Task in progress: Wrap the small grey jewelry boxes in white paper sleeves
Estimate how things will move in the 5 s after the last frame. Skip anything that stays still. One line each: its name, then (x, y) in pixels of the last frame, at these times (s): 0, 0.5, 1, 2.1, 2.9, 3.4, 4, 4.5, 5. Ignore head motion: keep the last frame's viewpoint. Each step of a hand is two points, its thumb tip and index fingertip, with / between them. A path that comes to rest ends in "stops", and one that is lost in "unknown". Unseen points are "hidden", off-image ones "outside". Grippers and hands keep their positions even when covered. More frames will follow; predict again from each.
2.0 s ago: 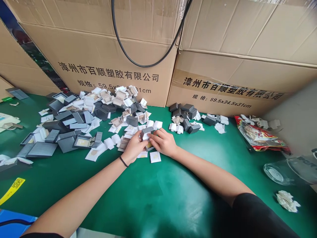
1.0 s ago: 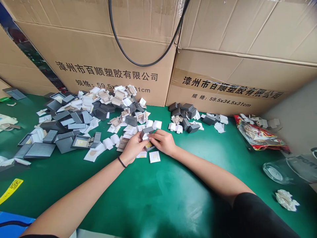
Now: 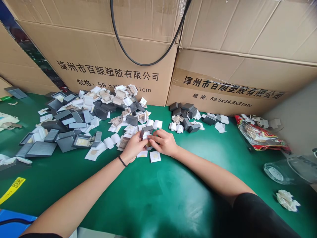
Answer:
small grey jewelry box: (147, 136) (147, 136) (140, 134) (146, 134) (151, 138) (152, 140) (151, 141) (148, 140) (140, 135)
flat white paper square: (155, 157) (155, 157) (155, 157) (154, 130) (156, 132) (153, 135) (151, 135) (148, 133) (142, 131)
left hand: (152, 140)/(149, 135) (152, 139)/(151, 133) (145, 137)/(145, 128) (137, 128)/(146, 126) (146, 133)/(151, 134) (149, 137)/(153, 138) (150, 138)/(153, 136) (149, 134)/(151, 134) (140, 130)/(146, 135)
right hand: (151, 141)/(148, 137) (150, 140)/(148, 135) (151, 157)/(153, 149) (158, 132)/(159, 128) (158, 135)/(155, 130) (157, 136)/(154, 134) (157, 137)/(154, 136) (158, 136)/(149, 133) (155, 133)/(152, 126)

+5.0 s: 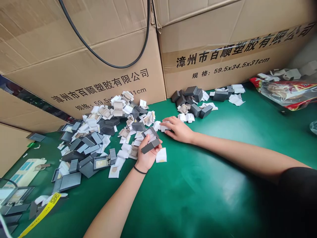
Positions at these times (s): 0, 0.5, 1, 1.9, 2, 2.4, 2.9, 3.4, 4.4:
folded white paper sleeve: (160, 126) (161, 128) (160, 132) (161, 131) (161, 131) (161, 131) (162, 131) (163, 132) (162, 136)
left hand: (148, 135)/(156, 138) (143, 134)/(149, 131) (147, 135)/(152, 132) (149, 134)/(152, 132) (149, 134)/(151, 132) (149, 135)/(153, 132) (148, 135)/(153, 132) (151, 135)/(154, 131) (151, 136)/(156, 132)
right hand: (165, 132)/(160, 126) (168, 131)/(161, 126) (167, 136)/(160, 134) (165, 137)/(159, 131) (166, 136)/(160, 129) (165, 137)/(159, 126) (165, 136)/(159, 126) (167, 136)/(159, 126) (165, 142)/(159, 133)

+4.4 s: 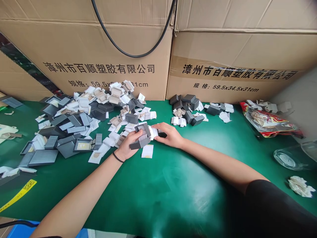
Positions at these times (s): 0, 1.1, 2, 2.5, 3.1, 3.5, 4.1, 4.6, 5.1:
folded white paper sleeve: (154, 132) (152, 133) (156, 128) (156, 126) (152, 135) stops
left hand: (143, 130)/(149, 128) (142, 129)/(146, 129) (139, 128)/(138, 124) (145, 132)/(143, 129) (153, 142)/(146, 132) stops
right hand: (156, 138)/(152, 129) (154, 141)/(150, 129) (157, 134)/(155, 125) (157, 132)/(156, 123) (153, 142)/(150, 131) (152, 142)/(149, 132) (151, 141)/(150, 128) (151, 141)/(150, 131) (152, 142)/(150, 133)

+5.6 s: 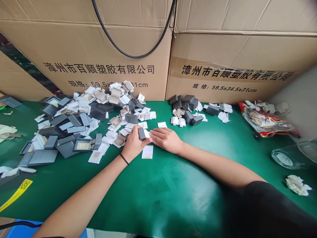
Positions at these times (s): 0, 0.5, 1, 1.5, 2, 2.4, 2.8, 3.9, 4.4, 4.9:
left hand: (152, 137)/(142, 131) (151, 137)/(142, 131) (150, 136)/(142, 131) (147, 134)/(143, 131) (148, 136)/(144, 132) (148, 136)/(144, 132) (146, 136)/(144, 132) stops
right hand: (153, 141)/(150, 137) (153, 142)/(152, 141) (153, 142)/(151, 141) (154, 143)/(153, 143) (151, 143)/(151, 136) (151, 143)/(152, 138) (148, 143)/(148, 135) (149, 143)/(147, 136) (151, 141)/(149, 142) (150, 142)/(150, 144)

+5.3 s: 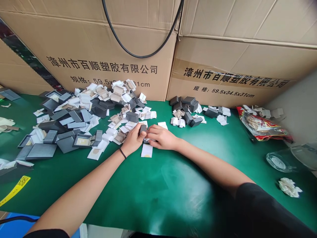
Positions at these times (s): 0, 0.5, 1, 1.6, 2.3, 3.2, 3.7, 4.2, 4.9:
folded white paper sleeve: hidden hidden hidden hidden (148, 135) (153, 138) (152, 137) (153, 141) (152, 140)
left hand: (146, 131)/(146, 131) (145, 130)/(147, 128) (147, 132)/(147, 129) (147, 132)/(148, 130) (144, 134)/(145, 128) (152, 141)/(149, 130) stops
right hand: (149, 141)/(148, 142) (149, 141)/(147, 142) (149, 142)/(147, 143) (147, 143)/(147, 143) (149, 138)/(148, 131) (151, 137)/(150, 134) (150, 142)/(149, 139) (148, 145)/(153, 143) (150, 143)/(150, 142)

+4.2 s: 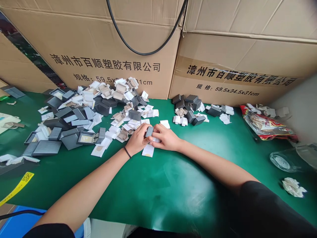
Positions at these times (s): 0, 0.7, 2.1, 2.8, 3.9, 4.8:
left hand: (154, 139)/(153, 130) (153, 138)/(152, 130) (153, 137)/(152, 129) (151, 134)/(151, 128) stops

